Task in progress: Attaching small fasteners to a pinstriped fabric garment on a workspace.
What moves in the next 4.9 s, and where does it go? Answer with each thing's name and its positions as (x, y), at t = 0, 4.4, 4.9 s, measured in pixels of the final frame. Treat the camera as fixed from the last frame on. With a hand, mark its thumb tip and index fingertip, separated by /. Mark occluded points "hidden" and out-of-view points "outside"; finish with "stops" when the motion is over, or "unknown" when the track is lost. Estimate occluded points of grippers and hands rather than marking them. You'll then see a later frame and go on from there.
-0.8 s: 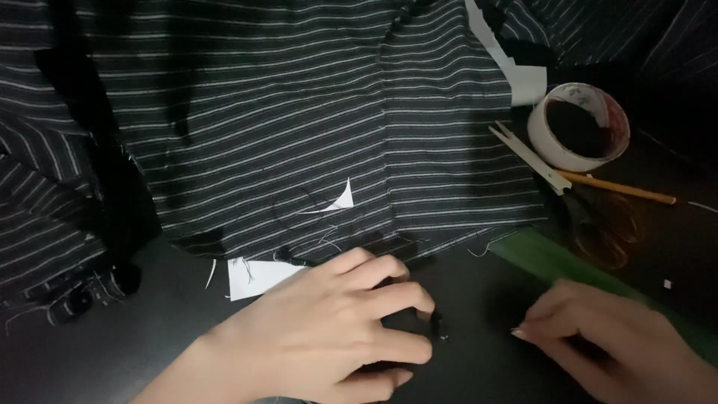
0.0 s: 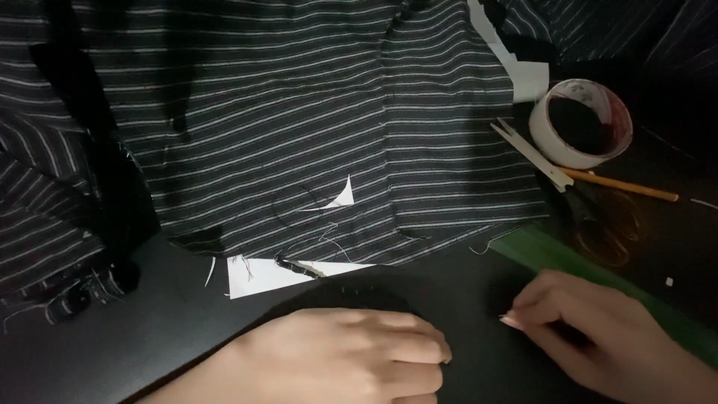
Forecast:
left hand: outside/(413, 397) (470, 309)/(461, 317) (469, 305)/(462, 316)

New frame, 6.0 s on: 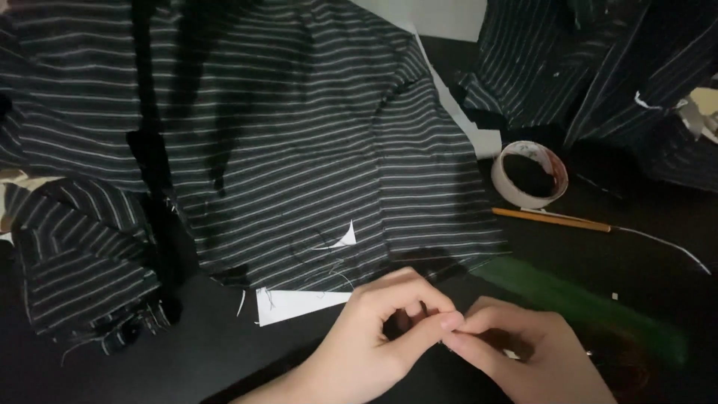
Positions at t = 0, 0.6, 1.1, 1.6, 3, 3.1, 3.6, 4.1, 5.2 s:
thin pinstriped fabric strip bow: (424, 310) (437, 300) (427, 307) hidden (424, 357) (424, 357) (424, 357) (440, 329) (431, 279)
left hand: (458, 320)/(461, 328) (438, 301)/(434, 323) (423, 297)/(423, 311) (428, 300)/(429, 316) (418, 288)/(416, 310) (416, 285)/(413, 310) (436, 334)/(409, 318) (423, 333)/(416, 333) (406, 284)/(411, 290)
right hand: (444, 330)/(449, 360) (460, 299)/(451, 294) (437, 293)/(454, 325) (433, 340)/(461, 358) (460, 333)/(475, 334) (458, 335)/(469, 330) (520, 331)/(526, 318) (433, 334)/(424, 313) (444, 282)/(446, 286)

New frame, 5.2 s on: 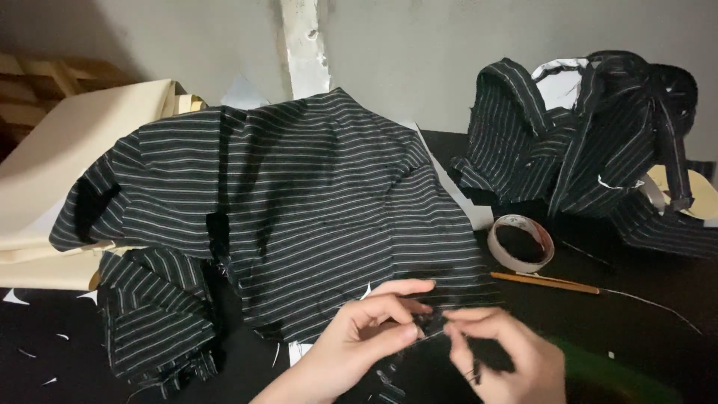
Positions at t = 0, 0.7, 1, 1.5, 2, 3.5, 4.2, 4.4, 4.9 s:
thin pinstriped fabric strip bow: (433, 325) (429, 330) (429, 332) (435, 345) (436, 350) (434, 368) (437, 373) (439, 373) (444, 377)
left hand: (415, 331)/(419, 335) (421, 330)/(429, 317) (424, 334)/(429, 326) (435, 350)/(419, 336) (433, 342)/(431, 332) (431, 359)/(438, 342) (431, 363)/(443, 351) (435, 364)/(444, 352) (437, 370)/(445, 354)
right hand: (446, 332)/(448, 335) (449, 337)/(427, 307) (447, 355)/(426, 344) (437, 365)/(433, 337) (439, 353)/(437, 332) (444, 361)/(436, 361) (440, 377)/(441, 384) (440, 374)/(442, 383) (444, 376)/(445, 373)

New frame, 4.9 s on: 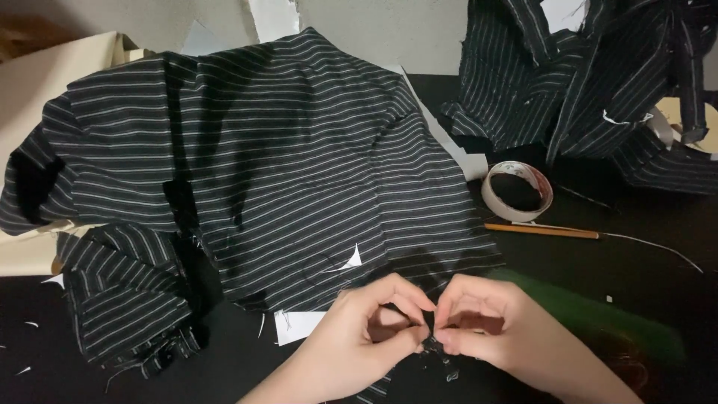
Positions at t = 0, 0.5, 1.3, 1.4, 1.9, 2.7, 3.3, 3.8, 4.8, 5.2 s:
thin pinstriped fabric strip bow: (433, 340) (435, 337) (434, 316) (433, 319) (425, 339) (430, 309) (427, 308) (437, 306) (426, 294) (430, 294)
left hand: (426, 333)/(435, 316) (431, 336)/(432, 316) (433, 325)/(423, 308) (431, 316)/(425, 311) (434, 314)/(433, 325) (431, 319)/(431, 306) (433, 321)/(430, 295) (436, 318)/(433, 306) (419, 300)/(423, 308) (423, 303)/(424, 303)
right hand: (435, 337)/(436, 334) (435, 334)/(440, 324) (440, 317)/(443, 308) (438, 315)/(443, 307) (433, 330)/(436, 320) (444, 309)/(435, 302) (437, 318)/(427, 313) (444, 314)/(445, 322) (454, 299)/(433, 286) (439, 305)/(429, 300)

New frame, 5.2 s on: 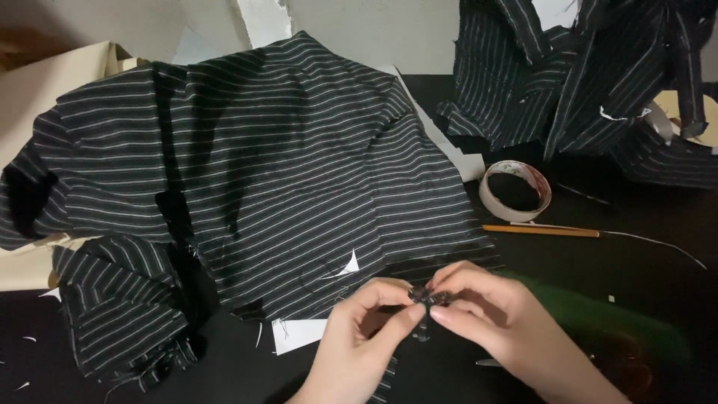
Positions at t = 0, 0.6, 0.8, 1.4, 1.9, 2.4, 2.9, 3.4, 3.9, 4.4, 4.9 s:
thin pinstriped fabric strip bow: (426, 299) (340, 260) (99, 306) (79, 327) (184, 302) (401, 302) (438, 302) (450, 297) (423, 226) (421, 230) (413, 220)
small pinstriped pouch with strap: (123, 306) (123, 306) (123, 306) (96, 334) (191, 309) (366, 282) (393, 279) (403, 274) (410, 293) stops
left hand: (420, 309)/(421, 308) (323, 279)/(321, 280) (91, 315)/(88, 319) (58, 335)/(76, 340) (152, 336)/(150, 335) (396, 325)/(389, 323) (431, 316)/(425, 307) (443, 311)/(443, 310) (415, 238)/(413, 234) (412, 239)/(411, 235) (404, 232)/(402, 230)
right hand: (436, 310)/(426, 305) (444, 288)/(424, 290) (291, 326)/(288, 308) (184, 242)/(188, 240) (242, 311)/(223, 278) (410, 323)/(394, 275) (430, 319)/(411, 299) (441, 312)/(432, 313) (454, 299)/(418, 277) (459, 294)/(419, 273) (460, 292)/(424, 285)

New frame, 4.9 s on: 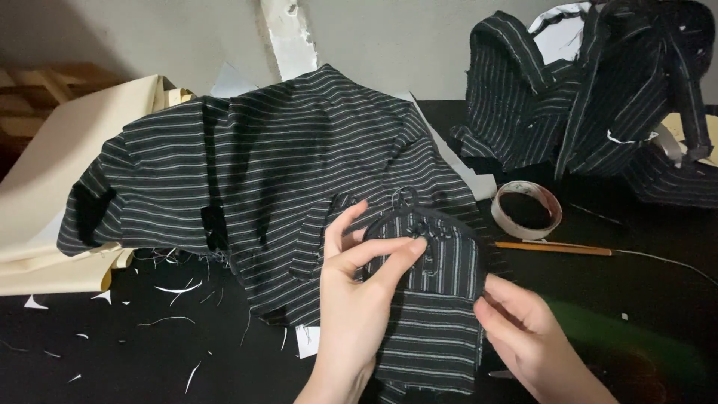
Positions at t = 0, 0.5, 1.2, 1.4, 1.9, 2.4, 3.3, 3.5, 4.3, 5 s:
thin pinstriped fabric strip bow: (429, 233) (457, 258) (438, 256) (436, 247) (425, 237) (427, 246) (428, 249) (434, 247) (449, 257) (478, 268)
small pinstriped pouch with strap: (431, 297) (452, 311) (433, 313) (428, 308) (426, 302) (430, 300) (432, 298) (431, 302) (437, 299) (438, 268)
left hand: (420, 244)/(419, 242) (450, 265)/(450, 260) (430, 261)/(429, 258) (424, 256)/(424, 255) (415, 246)/(417, 247) (419, 256)/(420, 257) (419, 259)/(417, 256) (424, 258)/(421, 252) (450, 270)/(448, 267) (471, 268)/(466, 270)
right hand: (471, 301)/(438, 294) (477, 289)/(458, 263) (457, 284)/(457, 281) (497, 272)/(495, 245) (562, 331)/(551, 321) (514, 340)/(527, 343) (706, 267)/outside outside (587, 278)/(570, 287) (502, 314)/(482, 280)

